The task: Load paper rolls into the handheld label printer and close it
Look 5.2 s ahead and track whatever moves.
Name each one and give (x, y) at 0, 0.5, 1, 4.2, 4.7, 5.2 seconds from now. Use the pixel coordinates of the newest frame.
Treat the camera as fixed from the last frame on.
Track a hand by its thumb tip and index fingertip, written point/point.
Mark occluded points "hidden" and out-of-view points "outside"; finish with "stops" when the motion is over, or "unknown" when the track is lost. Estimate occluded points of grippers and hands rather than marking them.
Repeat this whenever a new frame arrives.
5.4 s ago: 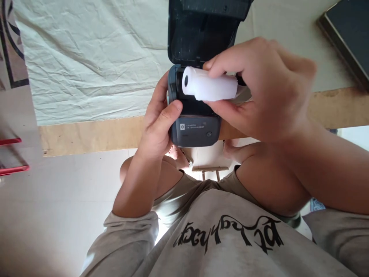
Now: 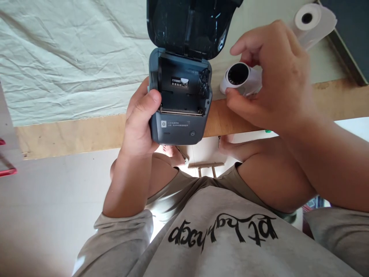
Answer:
dark handheld label printer: hidden hidden (174, 105) (178, 98) stops
white paper roll with wide black core: (242, 79) (220, 78) (192, 77) (183, 129) (182, 126) (183, 120)

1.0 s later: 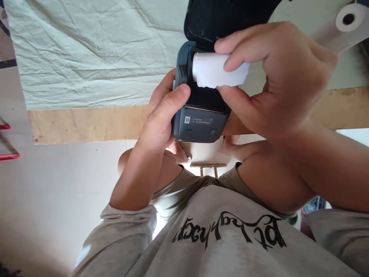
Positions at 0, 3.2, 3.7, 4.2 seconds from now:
white paper roll with wide black core: (220, 70) (202, 123) (200, 121) (202, 115)
left hand: (185, 74)/(197, 77) (205, 88)/(201, 70) (195, 82)/(197, 65) (164, 62)/(194, 78)
right hand: (227, 78)/(221, 67) (230, 103)/(228, 44) (214, 107)/(213, 60) (224, 97)/(210, 51)

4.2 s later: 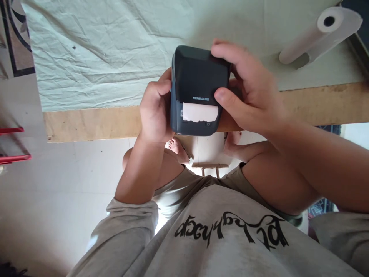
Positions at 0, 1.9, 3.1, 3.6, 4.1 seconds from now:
white paper roll with narrow core: (312, 36) (312, 36) (312, 36) (308, 33) (213, 107)
white paper roll with wide black core: (199, 112) (297, 37) (262, 58) stops
left hand: (162, 65)/(190, 78) (173, 69)/(196, 71) unknown
right hand: (217, 95)/(203, 55) (305, 14)/(271, 35) (277, 65)/(311, 7) (287, 62)/(293, 29) (216, 104)/(215, 89)

